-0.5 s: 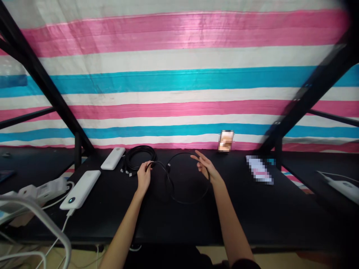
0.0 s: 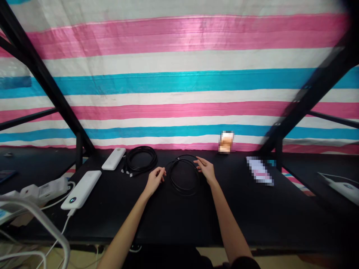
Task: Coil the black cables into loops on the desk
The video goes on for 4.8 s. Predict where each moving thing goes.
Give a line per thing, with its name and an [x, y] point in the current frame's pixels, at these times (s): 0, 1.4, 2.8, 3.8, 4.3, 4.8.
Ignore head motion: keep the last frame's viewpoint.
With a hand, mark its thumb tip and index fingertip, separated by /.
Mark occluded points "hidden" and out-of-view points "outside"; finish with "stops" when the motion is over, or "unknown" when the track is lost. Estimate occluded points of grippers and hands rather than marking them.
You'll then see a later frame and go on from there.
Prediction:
black cable: [183, 175] [182, 171] [182, 171] [175, 174] [178, 176] [174, 176]
left hand: [165, 169]/[165, 173] [163, 171]/[162, 167] [161, 169]/[162, 166] [162, 166]/[160, 163] [146, 177]/[141, 177] unknown
right hand: [197, 160]/[197, 157] [205, 161]/[208, 158] [218, 148]/[232, 148] [190, 161]/[187, 160] [210, 160]/[204, 160] [190, 168]/[189, 169]

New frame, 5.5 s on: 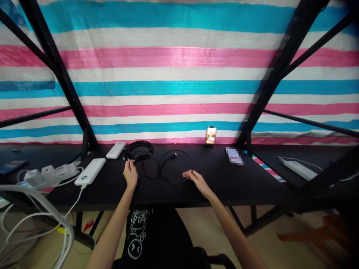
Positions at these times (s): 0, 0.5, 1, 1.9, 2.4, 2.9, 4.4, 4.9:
black cable: [161, 168] [184, 181] [181, 175] [189, 155] [180, 164] [194, 170] [187, 178] [190, 192]
left hand: [134, 161]/[134, 160] [127, 161]/[129, 162] [136, 160]/[139, 162] [169, 183]/[167, 172] [130, 164]/[127, 167] [148, 163]/[147, 166] [107, 158]/[106, 161] [105, 160]/[103, 165]

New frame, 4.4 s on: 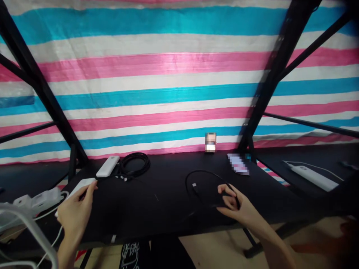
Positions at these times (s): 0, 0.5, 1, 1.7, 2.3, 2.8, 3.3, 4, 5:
black cable: [188, 205] [194, 219] [177, 221] [158, 216] [192, 195] [203, 178] [192, 172] [191, 183] [188, 217]
left hand: [92, 184]/[91, 187] [89, 186]/[88, 191] [102, 188]/[106, 192] [142, 206]/[140, 212] [176, 238]/[158, 186] [177, 178]/[167, 161] [180, 160]/[179, 173] [172, 177]/[169, 175] [167, 200]/[154, 190]

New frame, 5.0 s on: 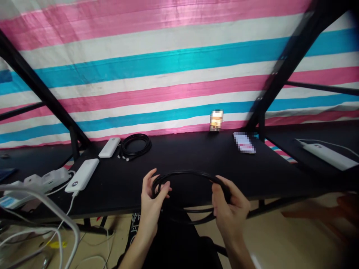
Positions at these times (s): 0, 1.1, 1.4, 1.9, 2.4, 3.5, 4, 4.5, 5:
black cable: [190, 194] [173, 188] [171, 200] [177, 204] [198, 193] [133, 209] [168, 194] [176, 178] [176, 171]
left hand: [168, 179]/[154, 169] [143, 184]/[155, 192] [143, 201]/[157, 205] [149, 223]/[182, 213] [190, 200]/[177, 205] [106, 220]/[95, 258] [153, 193]/[147, 216] [170, 182]/[167, 199] [167, 168]/[166, 179]
right hand: [213, 183]/[209, 177] [180, 186]/[182, 175] [176, 189]/[174, 176] [190, 188]/[186, 192] [197, 192]/[198, 189] [164, 210]/[156, 201] [205, 190]/[192, 181] [201, 173]/[200, 186] [186, 170]/[188, 181]

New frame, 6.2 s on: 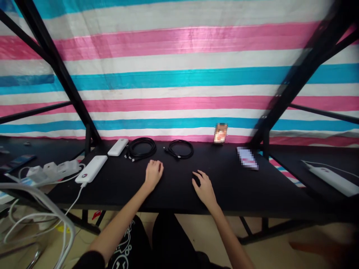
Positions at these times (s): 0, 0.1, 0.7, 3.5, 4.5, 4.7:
black cable: [141, 148] [141, 148] [143, 148] [182, 211] [167, 206] [169, 210]
left hand: [163, 165]/[160, 162] [158, 161]/[155, 156] [146, 148]/[143, 144] [97, 183]/[103, 177] [156, 206]/[161, 207] [168, 206]/[178, 203]
right hand: [194, 180]/[193, 174] [194, 179]/[193, 173] [194, 179]/[192, 173] outside/[319, 210] [197, 234]/[184, 200] [178, 215]/[179, 211]

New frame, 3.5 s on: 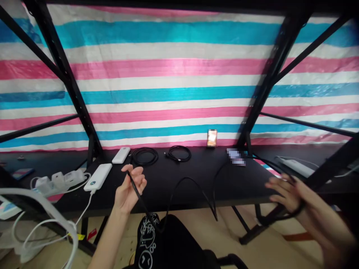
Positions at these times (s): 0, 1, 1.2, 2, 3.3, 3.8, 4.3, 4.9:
black cable: [194, 194] [184, 197] [185, 201] [189, 194] [173, 187] [171, 203] [175, 208] [180, 190]
left hand: [130, 175]/[129, 172] [182, 180]/[183, 183] [187, 181]/[192, 182] [167, 183]/[165, 201] [159, 187]/[159, 204] [155, 196]/[149, 223] [170, 209]/[167, 214] [157, 182]/[157, 200]
right hand: [300, 178]/[282, 180] [209, 196]/[195, 184] [192, 194]/[191, 193] [201, 182]/[199, 182] [187, 200]/[194, 211] [182, 191]/[179, 185] [169, 205]/[168, 202] [196, 186]/[201, 200]

